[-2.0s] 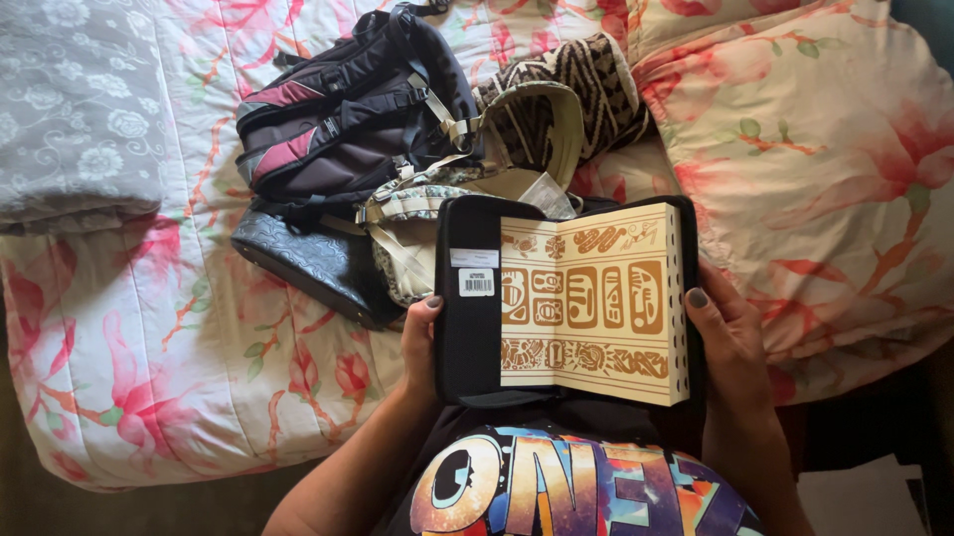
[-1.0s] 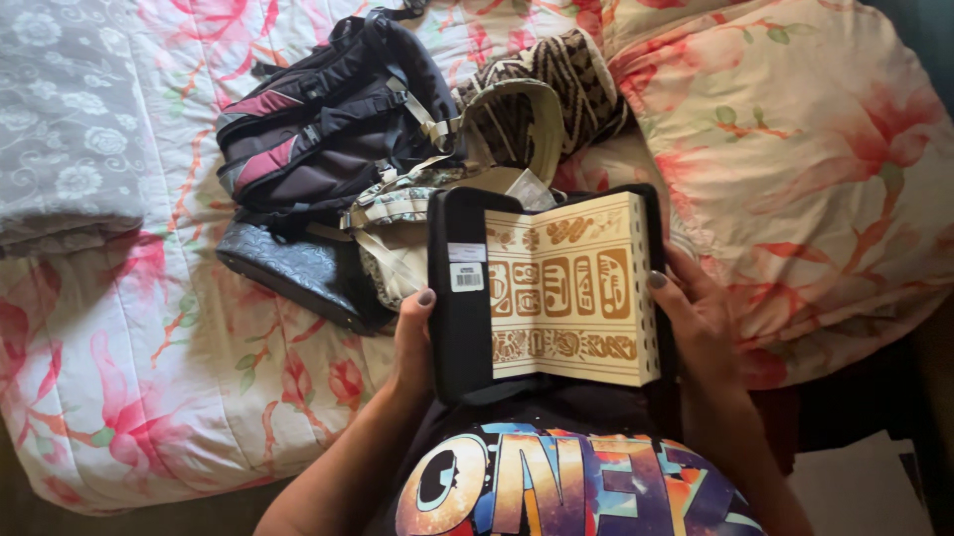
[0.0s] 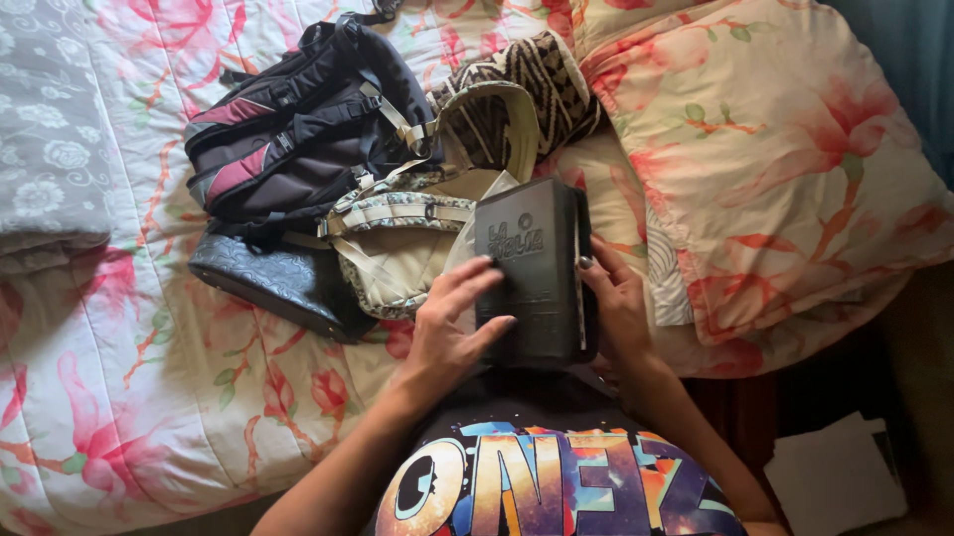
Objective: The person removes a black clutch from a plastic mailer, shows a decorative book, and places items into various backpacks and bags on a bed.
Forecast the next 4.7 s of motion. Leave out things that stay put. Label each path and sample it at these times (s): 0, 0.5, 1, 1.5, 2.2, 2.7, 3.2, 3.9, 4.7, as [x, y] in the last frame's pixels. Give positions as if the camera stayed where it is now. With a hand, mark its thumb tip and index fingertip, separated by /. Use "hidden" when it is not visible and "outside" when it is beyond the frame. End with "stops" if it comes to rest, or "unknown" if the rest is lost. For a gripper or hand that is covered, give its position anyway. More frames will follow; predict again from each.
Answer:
black zippered book: [532, 272] [526, 250] [482, 210] [516, 229] [563, 292] [532, 267] [541, 278] stops
left hand: [506, 320]/[489, 266] [505, 275]/[506, 252] [493, 252]/[470, 223] [519, 276]/[494, 236] [519, 335]/[521, 269] [514, 291]/[510, 255] [527, 319]/[512, 270] [529, 322]/[512, 274] [533, 322]/[518, 276]
right hand: [584, 262]/[574, 233] [588, 241]/[560, 225] [515, 309]/[505, 310] [581, 300]/[579, 315] [638, 242]/[644, 271] [568, 242]/[602, 184] [560, 266]/[589, 201] stops

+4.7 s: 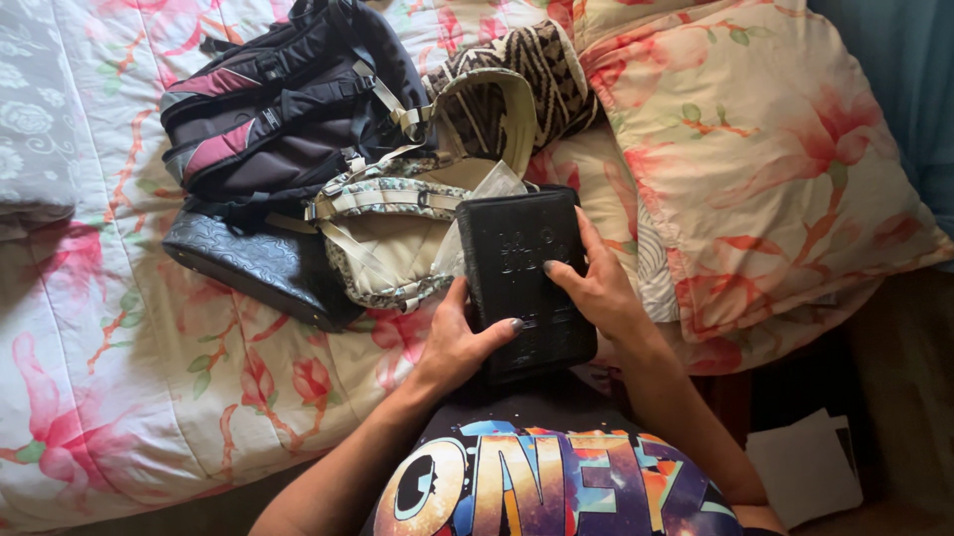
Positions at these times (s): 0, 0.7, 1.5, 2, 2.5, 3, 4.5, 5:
black zippered book: [526, 283] [529, 281] [527, 282] [503, 253] [468, 216] [400, 317] [500, 289] [486, 303]
clear plastic bag: [489, 188] [489, 188] [489, 188] [489, 188] [489, 188] [511, 290] [518, 287] [461, 310]
left hand: [515, 325]/[497, 276] [523, 323]/[496, 277] [520, 322]/[495, 278] [487, 262]/[440, 203] [449, 243]/[418, 207] [375, 339]/[360, 335] [466, 323]/[452, 292] [459, 301]/[454, 276]
right hand: [542, 267]/[561, 202] [530, 283]/[585, 203] [533, 274]/[578, 209] [539, 252]/[539, 193] [533, 200]/[531, 173] [491, 242]/[475, 223] [480, 343]/[473, 328] [395, 415]/[377, 390]

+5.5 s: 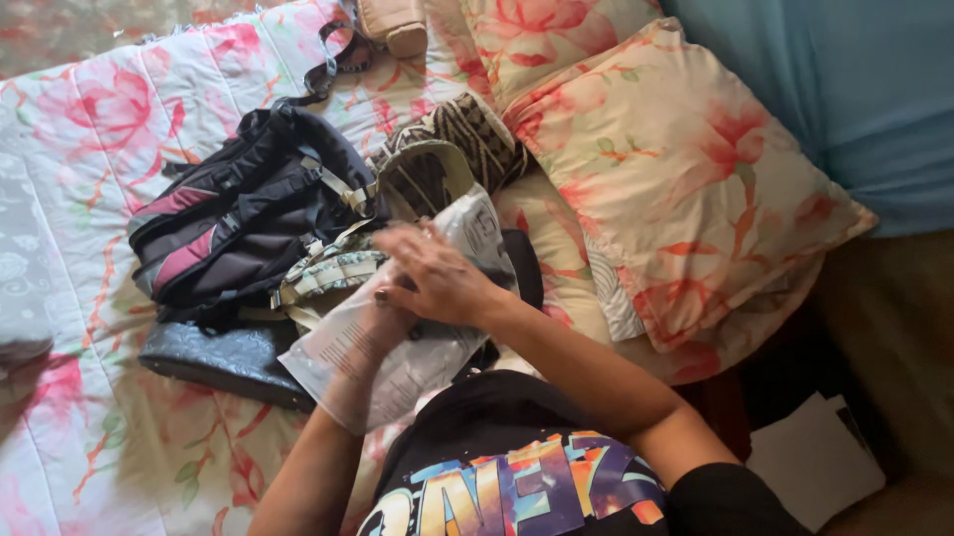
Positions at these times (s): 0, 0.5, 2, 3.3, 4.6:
black zippered book: [447, 305] [452, 303] [443, 317] [438, 317] [490, 284]
clear plastic bag: [405, 316] [410, 316] [424, 326] [426, 303] [489, 263]
left hand: [422, 295]/[421, 271] [437, 296]/[423, 273] [426, 342]/[428, 324] [431, 288]/[454, 282] [431, 272]/[428, 280]
right hand: [384, 294]/[379, 255] [411, 273]/[405, 266] [530, 274]/[503, 270] [448, 357]/[463, 370] [561, 230]/[551, 235]

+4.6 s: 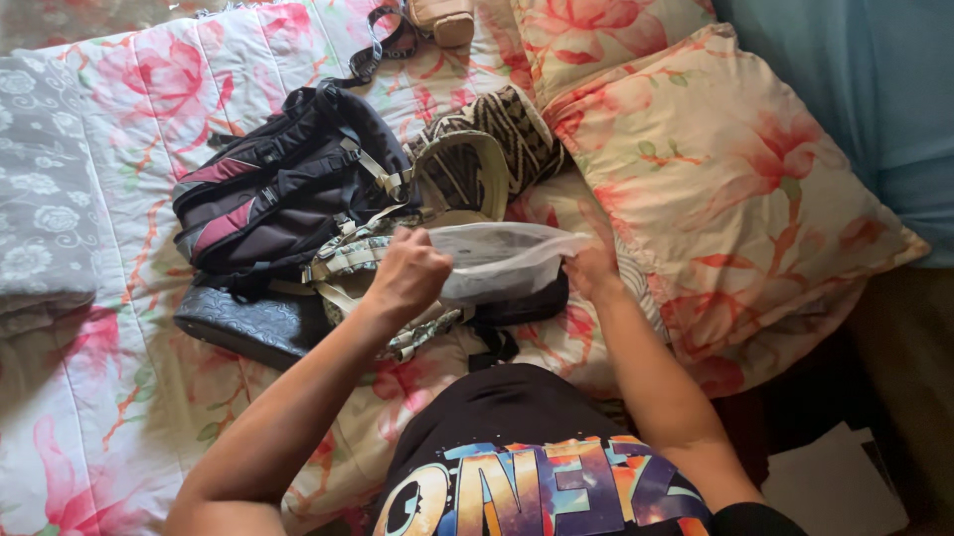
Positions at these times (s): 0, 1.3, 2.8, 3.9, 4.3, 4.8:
black zippered book: [499, 286] [525, 298] [539, 347] [521, 354] [513, 355] [511, 366]
clear plastic bag: [499, 265] [530, 215] [546, 286] [523, 308] [513, 312] [517, 321]
left hand: [441, 270]/[437, 278] [402, 246]/[404, 202] [492, 290]/[496, 301] [465, 306]/[475, 302] [452, 313]/[455, 299] [454, 330]/[458, 313]
right hand: [574, 235]/[564, 240] [584, 247]/[577, 240] [621, 286]/[603, 280] [570, 304]/[557, 295] [574, 307]/[562, 294] [579, 310]/[563, 305]

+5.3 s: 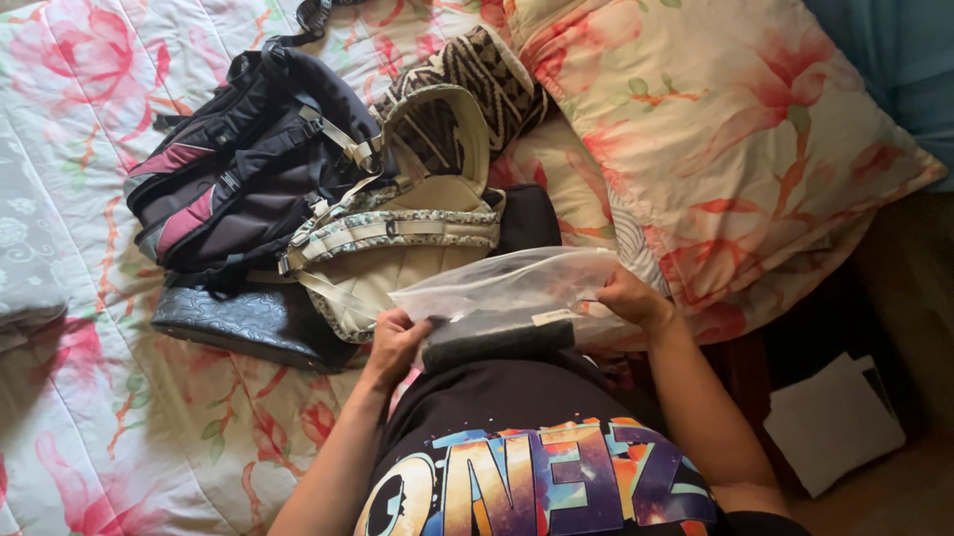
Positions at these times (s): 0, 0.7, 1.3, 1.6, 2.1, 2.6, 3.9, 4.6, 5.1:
black zippered book: [498, 337] [500, 340] [485, 308] [475, 324] [444, 363] [471, 396] [819, 378] [826, 407] [821, 423]
clear plastic bag: [507, 302] [508, 325] [492, 290] [489, 301] [459, 349] [485, 383] [811, 380] [821, 410] [821, 426]
left hand: [434, 322]/[439, 323] [419, 340]/[425, 338] [447, 339]/[437, 299] [421, 297]/[416, 266] [383, 330]/[391, 315] [430, 356]/[440, 341] [752, 317]/[748, 319] [666, 360]/[661, 359] [690, 348]/[680, 352]
right hand: [579, 298]/[559, 283] [585, 341]/[559, 316] [552, 312]/[552, 287] [569, 271]/[565, 253] [530, 312]/[522, 302] [549, 328]/[553, 308] [783, 392]/[815, 391] [781, 392]/[823, 426] [782, 394]/[786, 392]

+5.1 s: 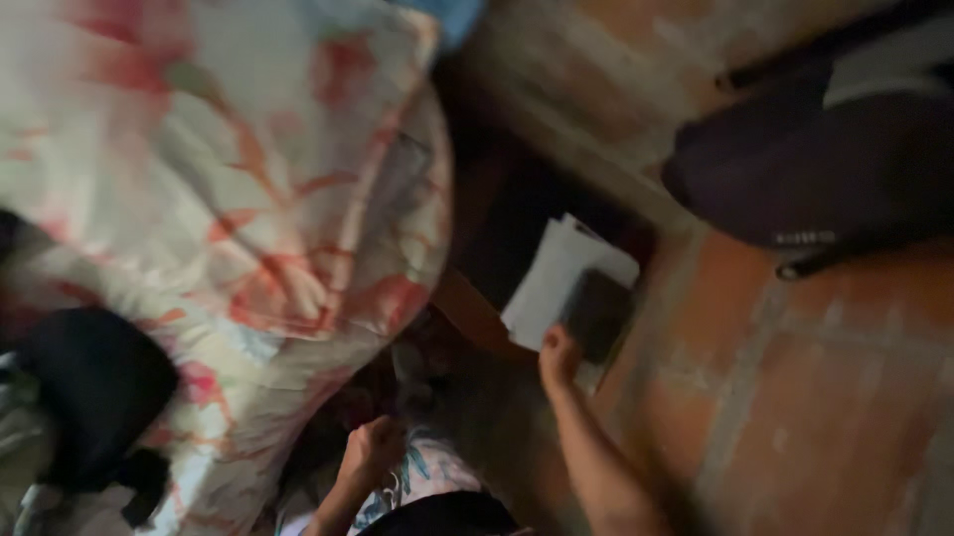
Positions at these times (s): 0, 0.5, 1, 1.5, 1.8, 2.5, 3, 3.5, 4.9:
camouflage and tan backpack: [22, 447] [22, 447] [22, 447] [22, 447] outside outside outside outside [159, 465]
left hand: [400, 427]/[398, 435] [250, 533]/[294, 498] outside outside outside outside outside outside outside
right hand: [548, 334]/[550, 326] outside outside outside [262, 531]/[264, 527] outside outside outside outside

